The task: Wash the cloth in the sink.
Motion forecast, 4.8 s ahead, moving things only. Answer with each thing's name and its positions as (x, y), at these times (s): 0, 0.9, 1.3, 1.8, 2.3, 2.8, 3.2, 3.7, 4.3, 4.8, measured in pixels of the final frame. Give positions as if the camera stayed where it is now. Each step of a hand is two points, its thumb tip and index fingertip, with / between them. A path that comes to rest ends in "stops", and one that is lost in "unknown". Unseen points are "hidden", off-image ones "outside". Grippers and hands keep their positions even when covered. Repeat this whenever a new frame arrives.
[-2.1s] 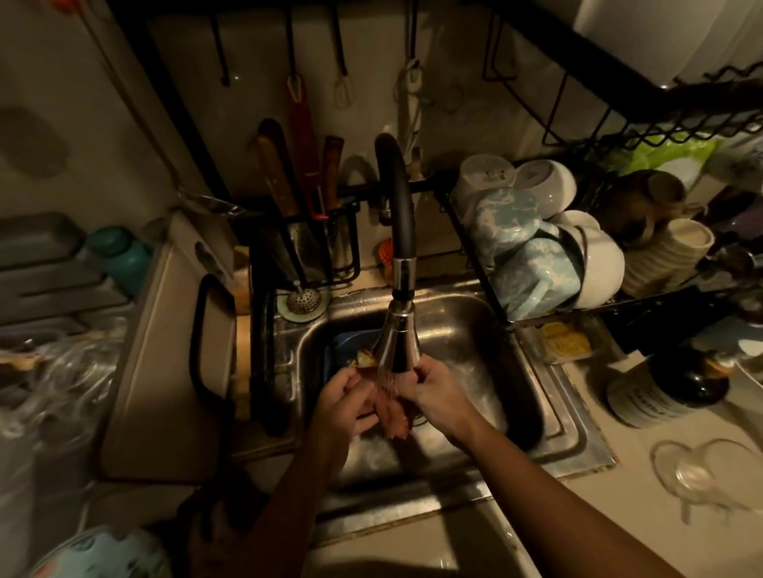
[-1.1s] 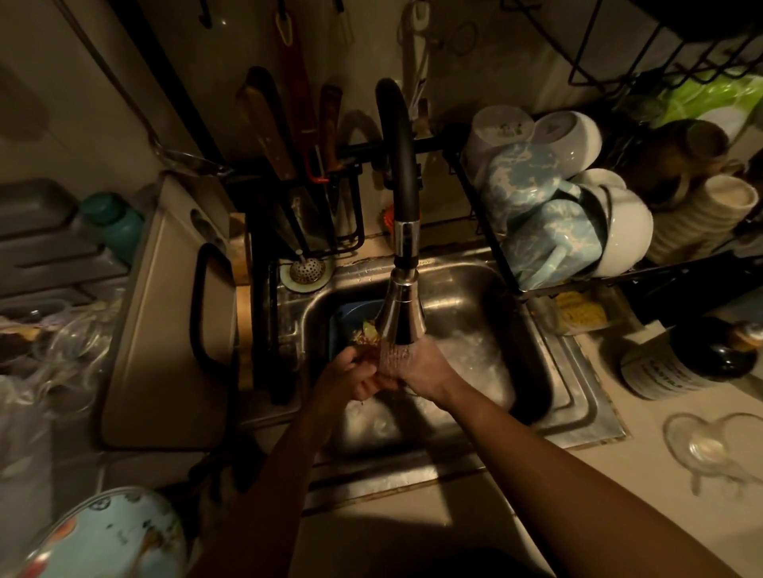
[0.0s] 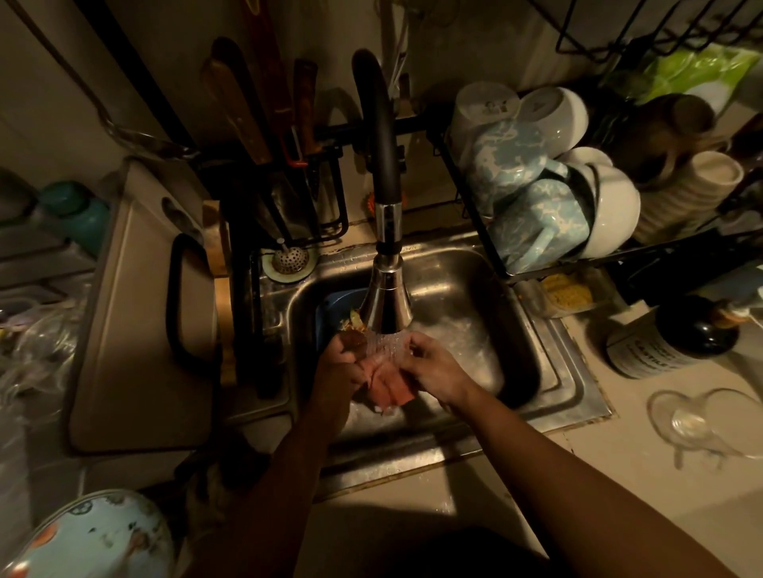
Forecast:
orange-pink cloth: (385, 377) (398, 371) (395, 371) (397, 365) (401, 365) (368, 370) (361, 369) (366, 375) (364, 365) (378, 364)
left hand: (365, 374)/(365, 343) (377, 363)/(384, 365) (379, 359)/(384, 364) (387, 365)/(399, 353) (382, 355)/(391, 338) (367, 368)/(361, 357) (356, 387)/(352, 364) (364, 363)/(368, 357) (367, 376)/(354, 353) (357, 359)/(356, 355)
right hand: (391, 353)/(393, 351) (412, 356)/(404, 357) (407, 369)/(406, 365) (399, 368)/(399, 352) (401, 362)/(397, 345) (374, 385)/(366, 367) (361, 367)/(369, 368) (360, 361)/(370, 363) (359, 360)/(367, 359) (391, 370)/(386, 368)

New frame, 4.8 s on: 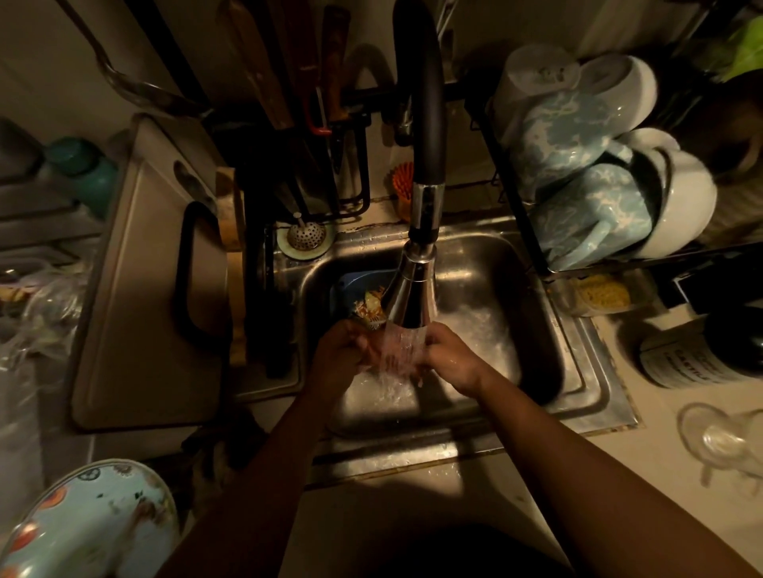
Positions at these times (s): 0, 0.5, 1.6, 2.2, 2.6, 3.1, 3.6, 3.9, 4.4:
orange-pink cloth: (393, 353) (403, 372) (415, 355) (400, 368) (404, 363) (420, 348) (418, 346) (424, 342) (430, 349)
left hand: (372, 346)/(370, 342) (385, 358)/(394, 340) (401, 352)/(393, 341) (382, 359)/(396, 358) (393, 348)/(399, 354) (386, 339)/(401, 346) (393, 343)/(389, 348) (377, 346)/(386, 331) (389, 335)/(400, 348)
right hand: (406, 360)/(401, 357) (413, 369)/(419, 371) (425, 341)/(415, 341) (408, 364)/(405, 377) (410, 353)/(405, 360) (440, 340)/(446, 344) (437, 336)/(431, 327) (449, 329)/(437, 311) (425, 318)/(430, 329)

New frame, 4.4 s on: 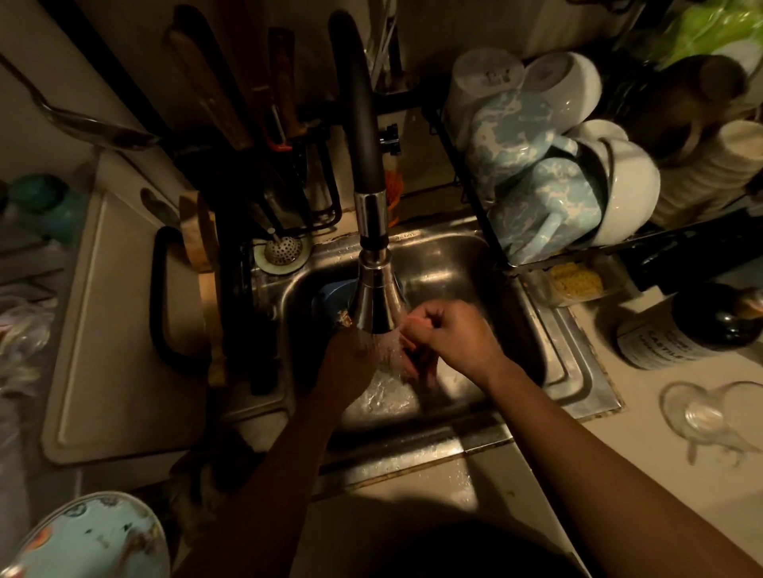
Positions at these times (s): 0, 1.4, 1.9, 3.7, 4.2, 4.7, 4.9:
orange-pink cloth: (409, 352) (397, 355) (410, 355) (410, 363) (428, 362) (431, 357) (424, 364)
left hand: (369, 341)/(380, 354) (393, 355)/(397, 356) (400, 337)/(392, 339) (399, 349)/(410, 349) (439, 382)/(432, 361) (414, 356)/(411, 363) (404, 341)/(411, 342)
right hand: (401, 322)/(407, 332) (406, 344)/(407, 349) (416, 363)/(412, 349) (416, 355)/(405, 350) (436, 349)/(429, 344) (446, 332)/(437, 331) (432, 355)/(430, 334)

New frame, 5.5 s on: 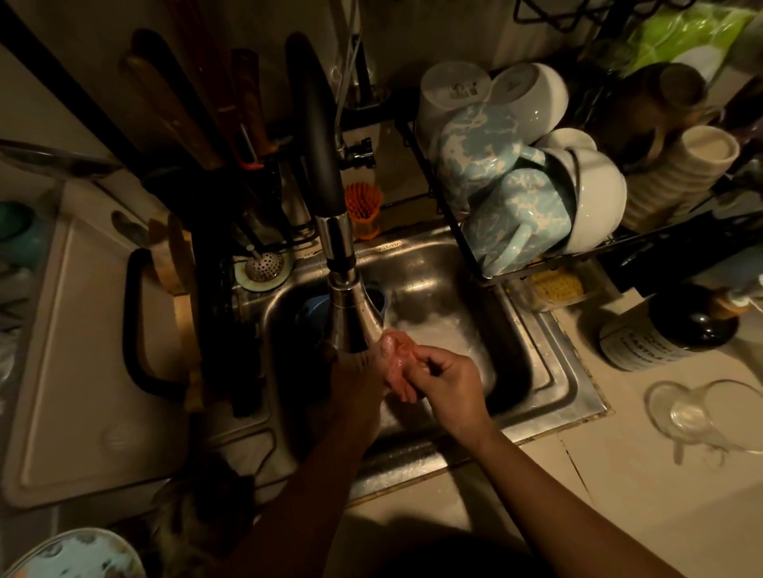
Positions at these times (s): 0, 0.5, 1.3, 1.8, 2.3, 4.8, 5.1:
orange-pink cloth: (398, 364) (390, 373) (425, 368) (400, 369) (397, 373) (389, 376) (396, 366)
left hand: (392, 340)/(401, 347) (360, 341)/(376, 356) (384, 370)/(373, 375) (394, 371)/(402, 378) (390, 362)/(387, 365) (383, 353)/(378, 362) (391, 362)/(390, 370)
right hand: (405, 362)/(397, 359) (396, 369)/(390, 377) (433, 374)/(429, 352) (411, 366)/(401, 361) (412, 365)/(402, 358) (385, 373)/(388, 386) (420, 355)/(413, 364)

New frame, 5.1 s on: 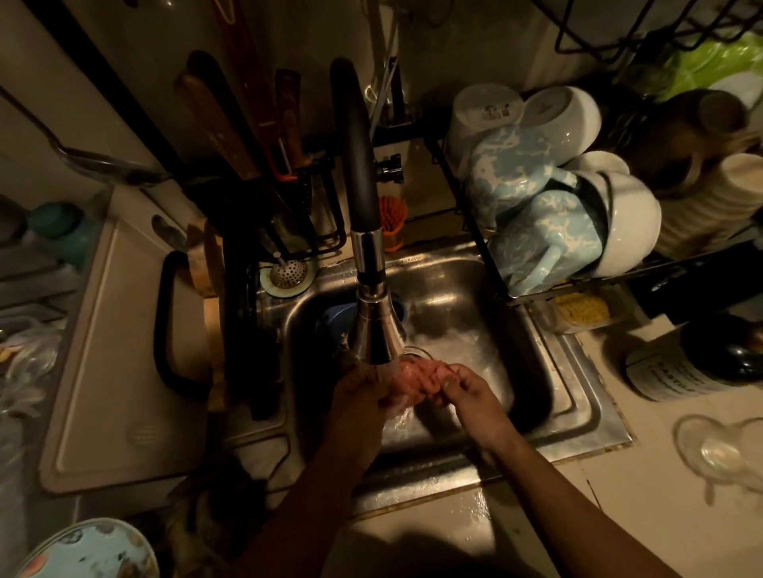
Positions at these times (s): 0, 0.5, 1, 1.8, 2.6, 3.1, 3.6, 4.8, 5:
orange-pink cloth: (414, 380) (405, 386) (408, 385) (406, 392) (400, 385) (417, 389) (408, 394) (405, 384) (397, 398)
left hand: (410, 375)/(408, 384) (394, 383)/(393, 380) (399, 389)/(398, 373) (391, 392)/(391, 378) (372, 378)/(377, 369) (406, 379)/(388, 371) (390, 385)/(392, 373) (384, 394)/(392, 377) (370, 389)/(380, 373)
right hand: (439, 370)/(431, 379) (415, 386)/(407, 372) (414, 391)/(421, 394) (409, 392)/(413, 395) (401, 387)/(404, 389) (409, 388)/(405, 372) (409, 393)/(406, 400) (412, 378)/(407, 379) (395, 409)/(405, 420)

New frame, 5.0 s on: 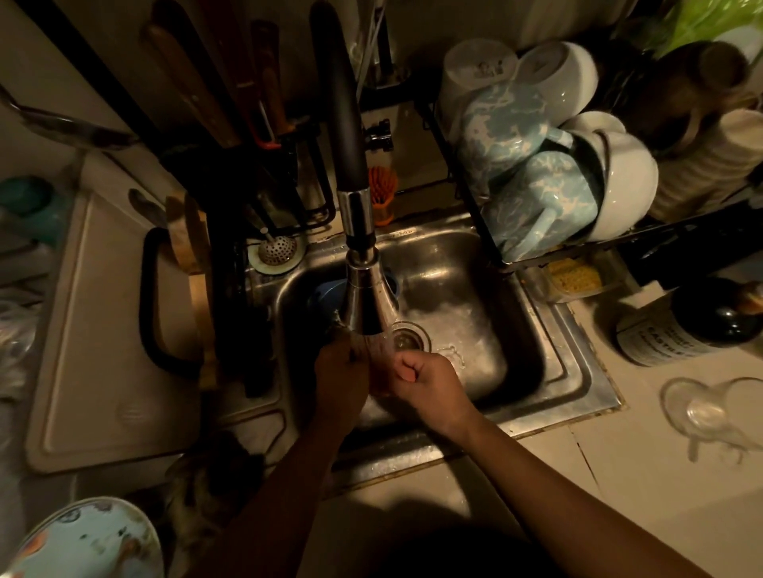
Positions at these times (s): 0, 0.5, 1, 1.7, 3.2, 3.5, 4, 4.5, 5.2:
orange-pink cloth: (391, 371) (409, 359) (404, 362) (417, 342) (436, 327) (413, 340) (425, 358) (425, 351) (415, 356)
left hand: (364, 363)/(374, 347) (386, 340)/(386, 348) (382, 366)/(393, 356) (364, 323)/(352, 294) (422, 333)/(419, 332) (416, 337)/(423, 324) (428, 345)/(436, 345) (427, 335)/(431, 335) (395, 348)/(402, 343)
right hand: (389, 381)/(400, 391) (414, 355)/(410, 337) (400, 354)/(394, 341) (432, 313)/(421, 309) (449, 294)/(437, 294) (427, 329)/(420, 309) (430, 356)/(409, 348) (430, 333)/(412, 333) (415, 331)/(407, 338)

